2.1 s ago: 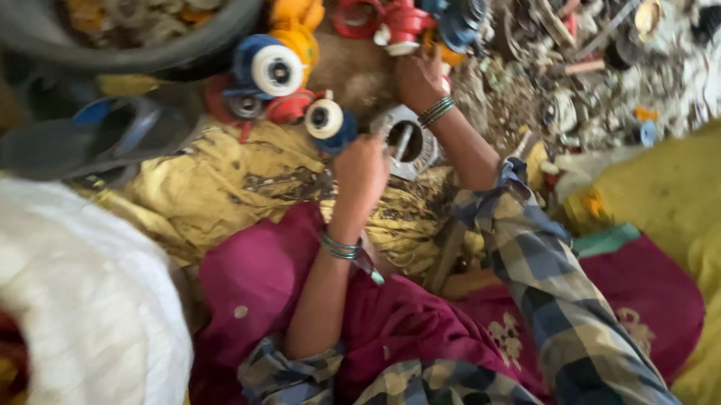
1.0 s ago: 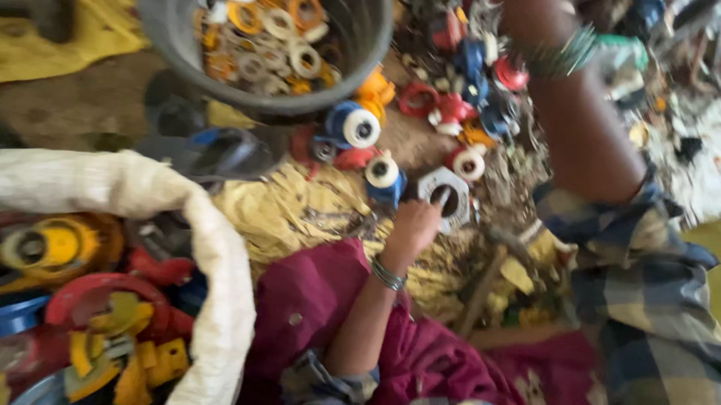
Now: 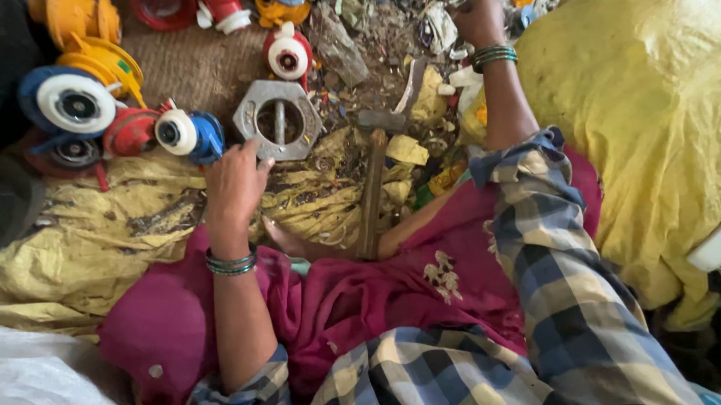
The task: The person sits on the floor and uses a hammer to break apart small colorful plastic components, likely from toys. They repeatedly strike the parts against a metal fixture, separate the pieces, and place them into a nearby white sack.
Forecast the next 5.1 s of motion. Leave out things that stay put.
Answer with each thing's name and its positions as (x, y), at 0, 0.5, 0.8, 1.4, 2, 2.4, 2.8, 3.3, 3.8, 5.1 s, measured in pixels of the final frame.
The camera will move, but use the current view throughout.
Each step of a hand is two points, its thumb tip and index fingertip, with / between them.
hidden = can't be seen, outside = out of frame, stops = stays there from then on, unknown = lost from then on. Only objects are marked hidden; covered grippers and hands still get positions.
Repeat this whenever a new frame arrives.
left hand: (272, 161)/(257, 140) (275, 166)/(258, 156) (277, 165)/(261, 157) (278, 143)/(277, 147) (288, 160)/(279, 152) (287, 164)/(273, 155) (287, 165)/(273, 155) (291, 158)/(279, 150) (282, 152)/(275, 146) (282, 164)/(268, 152)
right hand: (440, 2)/outside (435, 80)/(440, 77) (435, 61)/(442, 62) (353, 78)/(345, 64) (316, 51)/(312, 35) (455, 120)/(450, 107) (461, 134)/(458, 117) (443, 121)/(443, 114) (409, 9)/(405, 1) (447, 134)/(449, 123)

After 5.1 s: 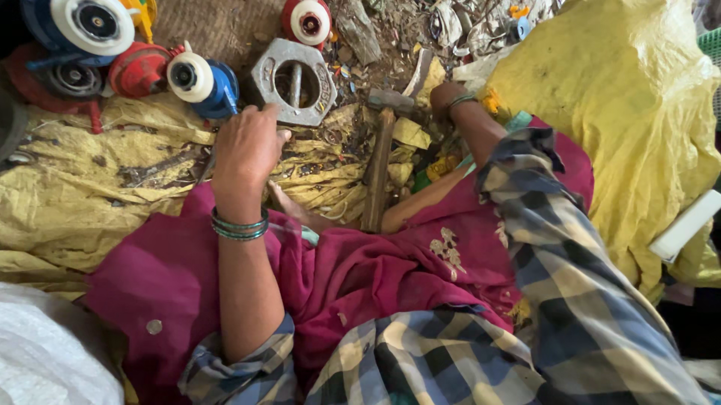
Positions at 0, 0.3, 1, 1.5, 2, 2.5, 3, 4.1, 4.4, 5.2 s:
wooden-handled hammer: (381, 152) (381, 152) (381, 152) (381, 152) (381, 152) (381, 152) (381, 152) (395, 137) (452, 59) (456, 95)
small round metal part: hidden hidden hidden (344, 88) (112, 36) (124, 74) (114, 76) (147, 108) (158, 107) (168, 106)
left hand: (286, 133)/(272, 119) (287, 131)/(274, 119) (286, 130)/(273, 118) (342, 103)/(335, 64) (134, 43)/(104, 22) (118, 53)/(99, 42) (123, 63)/(100, 50) (161, 77)/(157, 75) (171, 76)/(167, 76) (183, 77)/(177, 74)
right hand: (440, 128)/(442, 118) (424, 134)/(436, 126) (418, 137)/(432, 133) (374, 79)/(370, 74) (275, 84)/(265, 75) (164, 72)/(140, 54) unknown

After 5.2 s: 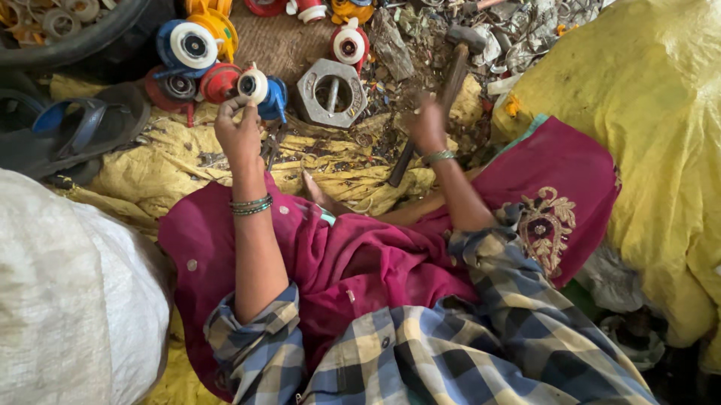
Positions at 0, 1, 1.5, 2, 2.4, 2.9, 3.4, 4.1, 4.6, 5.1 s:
small round metal part: (239, 111) (250, 114) (256, 104) (234, 104) (229, 113) (231, 109) (228, 112) (223, 114) (230, 111) hidden
small shiny metal ring: hidden (365, 122) (354, 175) (284, 9) hidden hidden hidden hidden hidden hidden
left hand: (252, 90)/(248, 88) (265, 91)/(259, 91) (268, 87)/(260, 84) (242, 83)/(228, 83) (233, 86)/(226, 83) (230, 86)/(225, 83) (227, 90)/(222, 87) (231, 96)/(226, 92) (235, 94)/(234, 92) (326, 114)/(326, 113)
right hand: (399, 110)/(411, 88) (372, 124)/(360, 117) (357, 173)/(351, 170) (300, 8)/outside (318, 148)/(309, 142) (333, 152)/(339, 140) unknown

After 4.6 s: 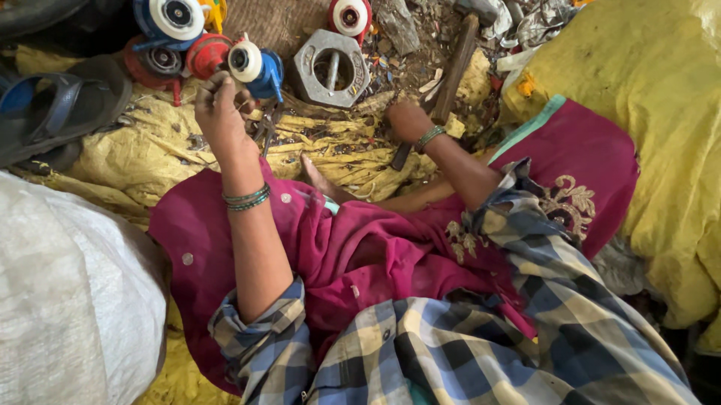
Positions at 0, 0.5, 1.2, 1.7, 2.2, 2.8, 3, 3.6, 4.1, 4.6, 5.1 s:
left hand: (225, 69)/(224, 66) (324, 91)/(324, 90) (314, 92)/(327, 97) (314, 89)/(328, 89) (314, 91)/(328, 84) (341, 98)/(354, 90) (322, 91)/(335, 84) (308, 92)/(322, 90) (309, 92)/(328, 94) (311, 90)/(323, 94) (310, 90)/(322, 94)
right hand: (381, 127)/(387, 118) (380, 70)/(390, 59) (370, 57)/(369, 39) (403, 52)/(401, 47) (370, 62)/(373, 46) (378, 65)/(387, 48) (388, 55)/(391, 44) (379, 61)/(372, 42) (380, 55)/(379, 50) (380, 73)/(377, 72) (379, 74)/(377, 67)

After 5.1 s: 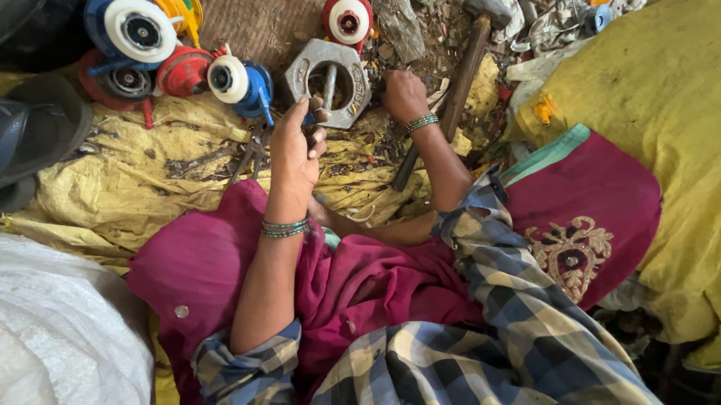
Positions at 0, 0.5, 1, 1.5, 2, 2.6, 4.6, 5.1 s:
handful of small blue fragments: (310, 119) (312, 122) (326, 126) (322, 123) (324, 122) (325, 120) (323, 128) (315, 131)
left hand: (302, 101)/(315, 104) (303, 102)/(318, 107) (320, 104)/(331, 118) (314, 98)/(327, 111) (316, 98)/(328, 111) (317, 96)/(329, 111) (312, 100)/(324, 116) (307, 105)/(319, 120)
right hand: (378, 80)/(376, 72) (405, 64)/(404, 60) (440, 43)/(439, 39) (432, 56)/(434, 56) (435, 56)/(440, 54) (432, 65)/(435, 66) unknown

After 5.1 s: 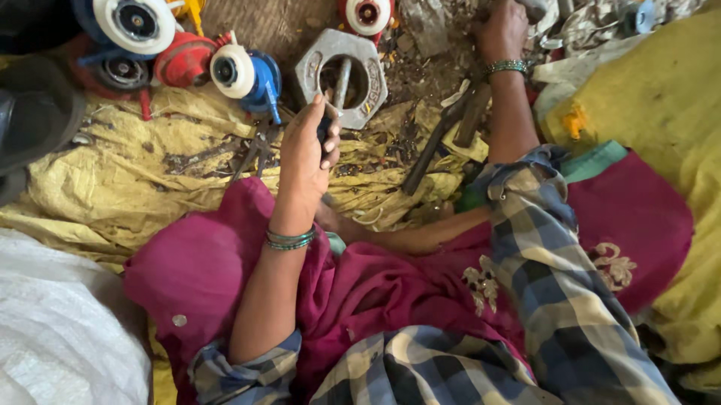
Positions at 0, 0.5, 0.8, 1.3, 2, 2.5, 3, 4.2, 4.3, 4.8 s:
left hand: (317, 98)/(329, 115) (307, 96)/(324, 109) (298, 95)/(328, 105) (312, 99)/(324, 114) (317, 98)/(331, 113) (310, 96)/(329, 107) (317, 98)/(333, 109) stops

